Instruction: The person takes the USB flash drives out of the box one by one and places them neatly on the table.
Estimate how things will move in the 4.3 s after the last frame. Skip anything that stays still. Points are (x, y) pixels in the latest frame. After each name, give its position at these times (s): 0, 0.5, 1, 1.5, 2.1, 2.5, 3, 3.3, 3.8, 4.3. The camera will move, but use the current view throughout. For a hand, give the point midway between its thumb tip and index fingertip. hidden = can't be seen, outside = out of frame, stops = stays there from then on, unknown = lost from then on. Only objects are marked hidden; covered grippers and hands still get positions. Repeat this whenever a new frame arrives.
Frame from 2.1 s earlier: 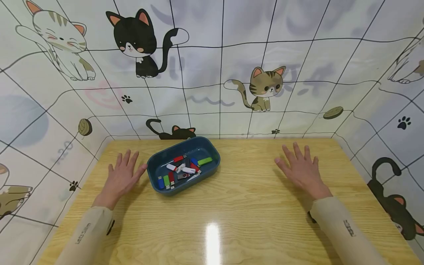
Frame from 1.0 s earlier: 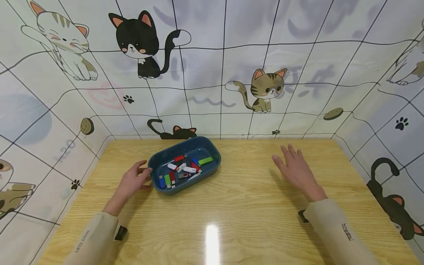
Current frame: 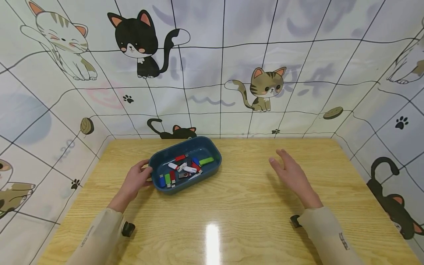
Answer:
dark blue plastic box: (185, 165) (189, 165) (200, 165) (212, 164) (220, 166) (226, 164) (229, 163) stops
left hand: (154, 164) (158, 161) (169, 158) (183, 156) (187, 156) (195, 157) (197, 157) (197, 158) (202, 158) (201, 158)
right hand: (277, 155) (263, 155) (253, 158) (249, 165) (256, 172) (263, 170) (265, 168) (265, 168) (269, 164) (247, 158)

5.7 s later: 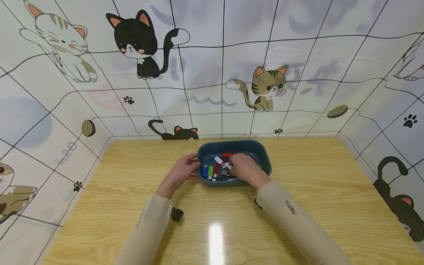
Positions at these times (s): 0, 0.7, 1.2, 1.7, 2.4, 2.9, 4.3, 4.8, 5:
white USB flash drive: hidden (236, 163) (246, 157) (263, 154) (283, 158) (284, 166) (284, 171) stops
right hand: (234, 170) (237, 164) (247, 158) (266, 155) (284, 157) (286, 164) (284, 157) (264, 158) (257, 160)

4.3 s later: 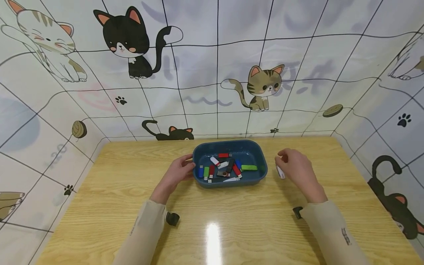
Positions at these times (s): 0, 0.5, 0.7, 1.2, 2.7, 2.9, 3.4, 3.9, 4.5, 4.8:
green USB flash drive: (249, 167) (249, 167) (249, 167) (244, 168) (249, 153) (257, 148) (273, 147) (284, 153) (288, 160) (289, 167)
right hand: (280, 157) (260, 158) (253, 160) (245, 169) (251, 155) (260, 151) (276, 149) (287, 153) (291, 160) (292, 165)

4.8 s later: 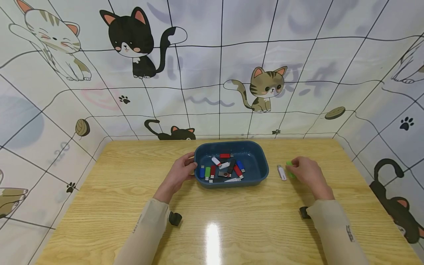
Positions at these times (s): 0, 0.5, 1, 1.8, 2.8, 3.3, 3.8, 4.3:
right hand: (293, 166) (292, 168) (292, 165) (277, 153) (240, 165) (238, 172) (239, 172) (242, 168)

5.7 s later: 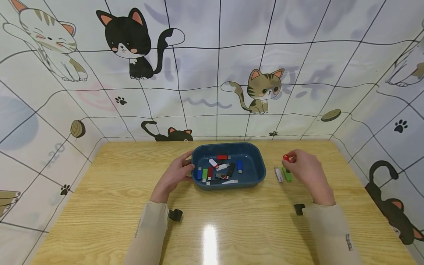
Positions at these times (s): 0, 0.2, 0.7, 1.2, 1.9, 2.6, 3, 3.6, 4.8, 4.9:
red USB flash drive: (287, 158) (294, 162) (298, 169) (298, 174) (302, 177) (300, 173) stops
right hand: (289, 161) (297, 165) (302, 171) (303, 171) (311, 180) (301, 176) (300, 173) (299, 174) (260, 159) (255, 160)

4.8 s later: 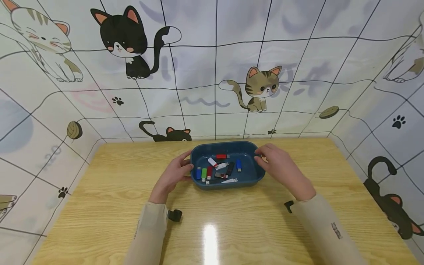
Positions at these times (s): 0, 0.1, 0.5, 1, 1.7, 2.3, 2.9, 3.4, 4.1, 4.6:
blue USB flash drive: (239, 165) (239, 165) (239, 165) (239, 167) (239, 167) (239, 167) (241, 164) (243, 161) (271, 151) (296, 152)
right hand: (259, 158) (254, 159) (243, 163) (243, 167) (243, 169) (241, 170) (241, 167) (245, 165) (273, 153) (297, 156)

